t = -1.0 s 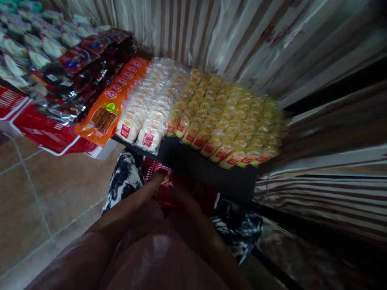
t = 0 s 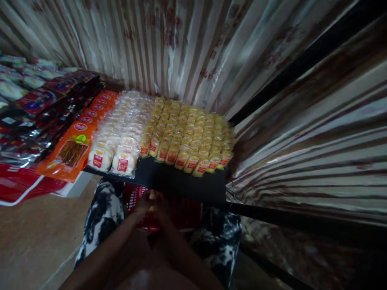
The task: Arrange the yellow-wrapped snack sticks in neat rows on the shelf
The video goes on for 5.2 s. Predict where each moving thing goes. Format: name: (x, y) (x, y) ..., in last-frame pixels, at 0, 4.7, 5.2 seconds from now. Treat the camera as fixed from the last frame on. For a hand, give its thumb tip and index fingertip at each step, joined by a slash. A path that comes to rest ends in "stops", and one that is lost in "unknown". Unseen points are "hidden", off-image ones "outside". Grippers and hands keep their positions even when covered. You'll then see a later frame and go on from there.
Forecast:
yellow-wrapped snack stick: (152, 198) (224, 166) (224, 166)

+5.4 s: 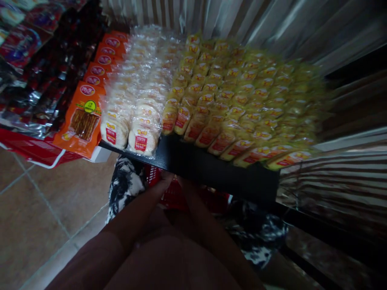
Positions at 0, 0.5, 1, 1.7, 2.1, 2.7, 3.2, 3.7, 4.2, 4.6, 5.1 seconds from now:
yellow-wrapped snack stick: hidden (176, 174) (184, 184) (266, 173) (269, 165) (264, 160) (264, 159) (261, 158) (261, 154) (265, 150) (265, 150)

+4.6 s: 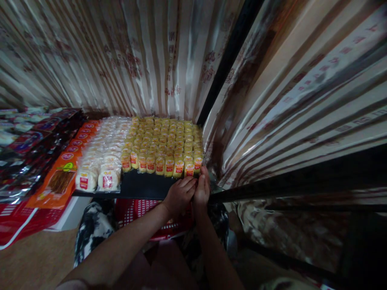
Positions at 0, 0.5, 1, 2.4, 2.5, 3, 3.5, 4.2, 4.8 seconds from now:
left hand: (194, 192)/(198, 185) (196, 187)/(201, 175) (194, 188)/(201, 175) (197, 187)/(200, 175) (197, 188)/(200, 175) (193, 188)/(198, 176) (195, 186)/(201, 173) (188, 192)/(193, 180) (188, 193)/(192, 181)
right hand: (204, 176)/(202, 167) (207, 172)/(204, 166) (202, 168)/(203, 162) unknown

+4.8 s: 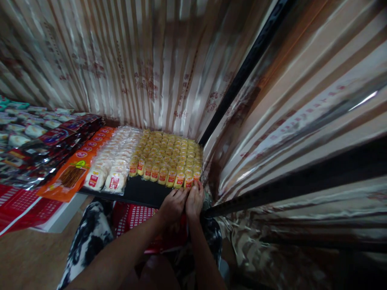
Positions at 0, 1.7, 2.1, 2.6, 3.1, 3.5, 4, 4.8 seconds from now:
yellow-wrapped snack stick: hidden hidden hidden hidden hidden (140, 223) (146, 210) (175, 196)
right hand: (196, 189)/(194, 181) (150, 223)/(148, 219) unknown

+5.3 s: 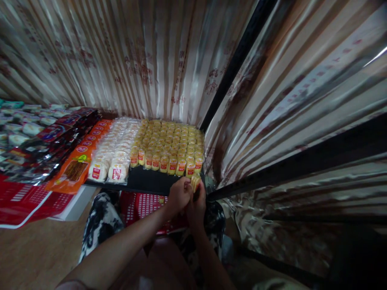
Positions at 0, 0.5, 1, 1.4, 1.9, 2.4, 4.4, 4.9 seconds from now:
yellow-wrapped snack stick: (195, 182) (199, 179) (202, 174) (201, 171) (200, 169) (199, 170) stops
left hand: (188, 186)/(192, 185) (192, 185)/(197, 180) (197, 185)/(200, 175) (198, 185)/(199, 172) (195, 183)/(197, 175) (191, 181)/(192, 174) unknown

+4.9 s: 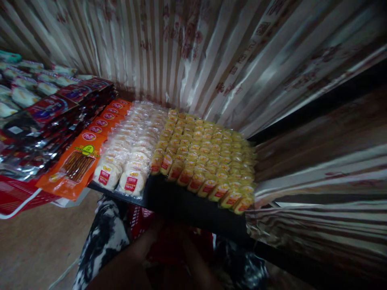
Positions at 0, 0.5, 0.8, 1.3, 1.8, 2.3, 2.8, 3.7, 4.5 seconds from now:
yellow-wrapped snack stick: hidden (168, 225) (174, 256) (184, 252) (186, 246) (190, 246) (197, 250) (219, 228) (223, 208)

